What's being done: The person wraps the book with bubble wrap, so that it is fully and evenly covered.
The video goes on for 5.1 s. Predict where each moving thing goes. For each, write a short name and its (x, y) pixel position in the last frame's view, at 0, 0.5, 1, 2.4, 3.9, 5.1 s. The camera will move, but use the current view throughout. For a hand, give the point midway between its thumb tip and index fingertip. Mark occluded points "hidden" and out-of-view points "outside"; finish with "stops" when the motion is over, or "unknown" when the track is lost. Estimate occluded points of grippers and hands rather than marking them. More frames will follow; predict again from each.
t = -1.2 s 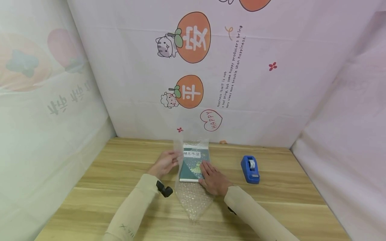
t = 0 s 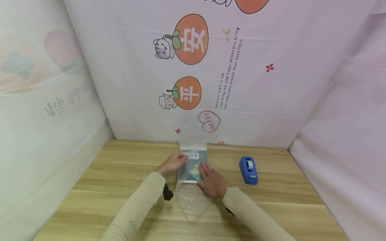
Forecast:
left hand: (191, 160) (192, 169) (192, 171) (192, 171) (188, 176) (196, 208)
right hand: (202, 174) (202, 174) (202, 173) (205, 161) (206, 162) unknown

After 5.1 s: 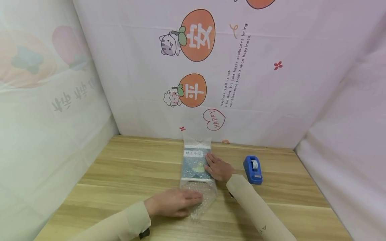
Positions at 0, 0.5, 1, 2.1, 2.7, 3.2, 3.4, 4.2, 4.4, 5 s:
clear bubble wrap sheet: (197, 179) (198, 180) (198, 172) (197, 163) stops
left hand: (200, 207) (199, 206) (198, 192) (198, 161) (198, 157) (199, 158) (198, 158) (198, 158) (198, 157) (196, 161)

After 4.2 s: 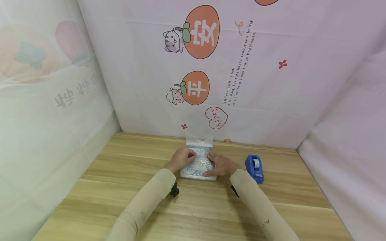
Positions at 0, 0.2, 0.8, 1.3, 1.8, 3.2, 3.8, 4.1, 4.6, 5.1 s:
left hand: (200, 157) (200, 155) (198, 159) (202, 175) stops

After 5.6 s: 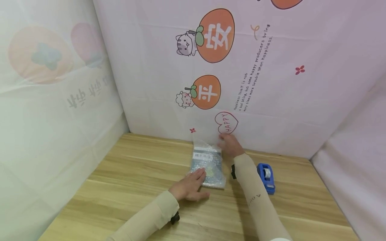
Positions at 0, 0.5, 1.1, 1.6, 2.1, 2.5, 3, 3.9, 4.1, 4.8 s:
right hand: (222, 140) (211, 138) (211, 144) (212, 154) (212, 161) (212, 164) (213, 167) (210, 172) stops

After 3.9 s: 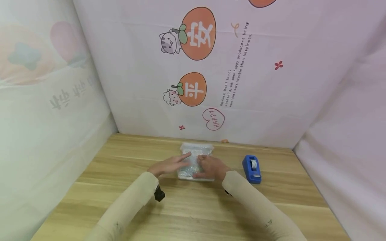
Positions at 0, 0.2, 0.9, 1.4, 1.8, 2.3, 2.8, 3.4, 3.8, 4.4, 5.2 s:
right hand: (199, 168) (199, 168) (199, 167) (200, 168) (202, 168) (201, 167) (205, 157) (228, 156) (244, 159) (264, 164) (261, 173)

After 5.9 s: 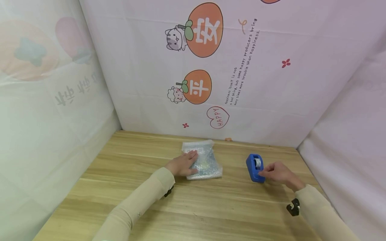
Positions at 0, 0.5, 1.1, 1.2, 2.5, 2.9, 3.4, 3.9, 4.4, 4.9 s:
strip of clear tape: (259, 171) (259, 171) (260, 171) (260, 171) (262, 173) (262, 175) (262, 179) stops
right hand: (265, 175) (268, 177) (268, 175) (268, 175) (270, 180) (270, 182) stops

